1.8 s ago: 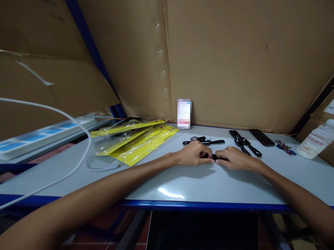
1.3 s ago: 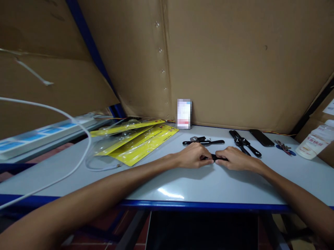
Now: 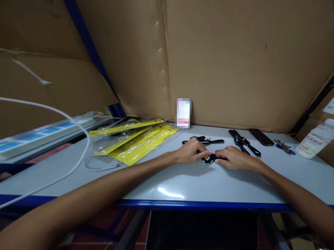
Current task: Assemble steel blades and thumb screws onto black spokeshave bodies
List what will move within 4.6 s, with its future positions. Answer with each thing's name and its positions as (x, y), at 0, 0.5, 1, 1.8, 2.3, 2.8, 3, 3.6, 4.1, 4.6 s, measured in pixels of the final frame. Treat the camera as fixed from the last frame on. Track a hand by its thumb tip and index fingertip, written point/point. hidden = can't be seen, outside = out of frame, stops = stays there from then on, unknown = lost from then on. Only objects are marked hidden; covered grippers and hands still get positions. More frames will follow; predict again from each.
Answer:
left hand: (212, 153)/(206, 162) (213, 155)/(208, 162) (211, 159)/(205, 159) (206, 150)/(205, 152) (208, 153)/(207, 154) (209, 161)/(207, 156) (208, 149)/(205, 143) (209, 154)/(203, 152) (209, 160)/(207, 158) (213, 168)/(203, 166)

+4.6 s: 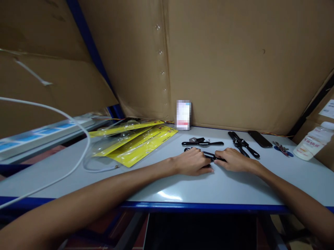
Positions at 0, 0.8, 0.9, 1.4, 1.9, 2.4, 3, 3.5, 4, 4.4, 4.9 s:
black spokeshave body: (211, 157) (224, 153) (231, 153) (232, 147) (224, 141) stops
black spokeshave body: (245, 144) (245, 144) (245, 144) (245, 144) (246, 144) (246, 143) (232, 129) (212, 156) (208, 155) (205, 156) (204, 156)
left hand: (212, 170)/(202, 168) (210, 168)/(207, 166) (210, 168)/(207, 166) (210, 167)/(206, 166) (210, 167)/(206, 165) (210, 167)/(206, 165) (211, 165)/(207, 163) (194, 148)/(194, 149) (213, 162)/(210, 158) (210, 156)/(209, 154) (209, 160)/(211, 156)
right hand: (216, 161)/(220, 163) (234, 156)/(236, 158) (241, 156)/(242, 158) (231, 149)/(234, 152) (242, 140)/(245, 142) (248, 147)/(249, 146) (242, 133)/(243, 139) (231, 156)/(236, 160) (218, 156)/(219, 157) (219, 155)/(218, 157) (211, 157)/(214, 155)

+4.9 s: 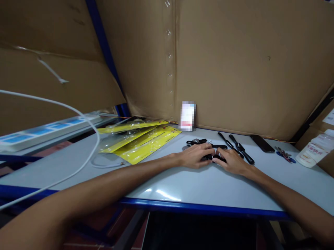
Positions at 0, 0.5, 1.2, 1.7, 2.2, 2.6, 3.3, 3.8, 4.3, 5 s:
right hand: (213, 159)/(216, 158) (215, 160)/(215, 158) (214, 160)/(214, 157) (214, 160)/(213, 156) (219, 156)/(216, 157) (219, 156)/(217, 158) (218, 156)/(216, 158) (220, 154)/(218, 157) (217, 158)/(216, 160) (219, 156)/(219, 160)

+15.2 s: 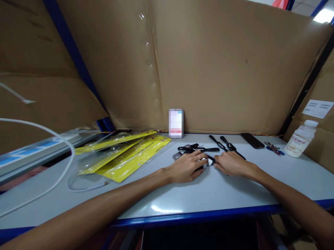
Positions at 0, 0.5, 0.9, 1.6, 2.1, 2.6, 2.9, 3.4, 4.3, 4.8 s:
black spokeshave body: (210, 159) (220, 160) (231, 156) (214, 147) stops
black spokeshave body: (231, 147) (231, 147) (231, 147) (233, 147) (238, 138) (206, 165) (209, 167) (210, 166) (206, 165) (206, 165)
steel blade: (205, 162) (204, 166) (201, 159) (204, 153) (199, 152) (194, 151) (191, 151) (191, 151) hidden hidden
left hand: (204, 169)/(207, 167) (205, 171)/(207, 170) (202, 163)/(204, 163) (200, 160)/(206, 158) (191, 155)/(194, 155) (198, 155)/(198, 157) (206, 169)/(201, 169) (207, 168)/(200, 174) (201, 166)/(208, 168) (200, 166)/(206, 167)
right hand: (216, 164)/(218, 164) (229, 165)/(233, 167) (241, 164)/(248, 168) (239, 153)/(241, 151) (242, 142)/(250, 146) (214, 168)/(220, 170) (215, 168)/(220, 169) (215, 168)/(218, 169) (212, 169)/(216, 170) (212, 168)/(216, 169)

